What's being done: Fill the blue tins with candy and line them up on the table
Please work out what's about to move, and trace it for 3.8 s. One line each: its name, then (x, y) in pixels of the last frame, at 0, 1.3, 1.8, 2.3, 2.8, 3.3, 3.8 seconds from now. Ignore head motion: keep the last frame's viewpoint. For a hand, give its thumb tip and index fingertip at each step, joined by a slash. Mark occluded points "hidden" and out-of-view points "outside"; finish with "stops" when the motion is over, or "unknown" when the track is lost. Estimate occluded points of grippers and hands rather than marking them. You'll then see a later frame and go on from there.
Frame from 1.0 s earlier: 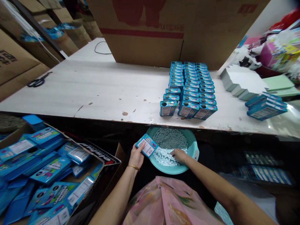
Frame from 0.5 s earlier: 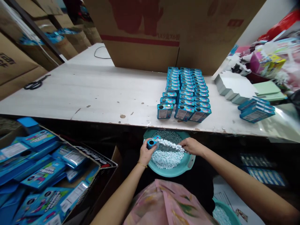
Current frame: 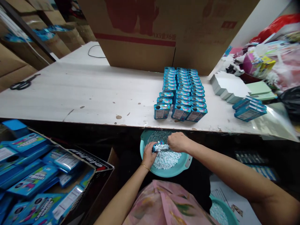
blue candy tin: (158, 148) (148, 147) (150, 145) (158, 148) (157, 147) (150, 149) hidden
long metal scoop: (164, 147) hidden (167, 149) (164, 149) (168, 149) (161, 153) (164, 154)
left hand: (157, 152)/(159, 143) (149, 150)/(144, 145) (153, 149)/(148, 142) (155, 152)/(156, 144) (157, 151)/(157, 144) (152, 151)/(147, 146) unknown

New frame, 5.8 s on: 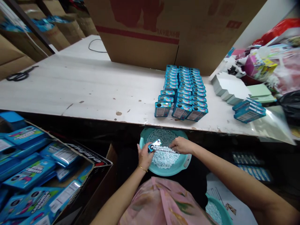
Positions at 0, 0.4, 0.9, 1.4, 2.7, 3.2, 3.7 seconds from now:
blue candy tin: (154, 146) (155, 147) (158, 148) (146, 149) (152, 150) (160, 123) (161, 113)
long metal scoop: (165, 149) (162, 149) (169, 151) (159, 154) (175, 151) stops
left hand: (154, 150)/(153, 144) (155, 151)/(153, 144) (157, 152)/(157, 144) (147, 153)/(145, 145) (146, 153)/(153, 144) (159, 127)/(160, 119) (163, 119)/(157, 97)
right hand: (173, 148)/(172, 152) (170, 147)/(170, 149) (175, 150)/(172, 151) (169, 159)/(166, 160) (174, 149)/(169, 142) (165, 123)/(160, 115) (179, 127)/(175, 117)

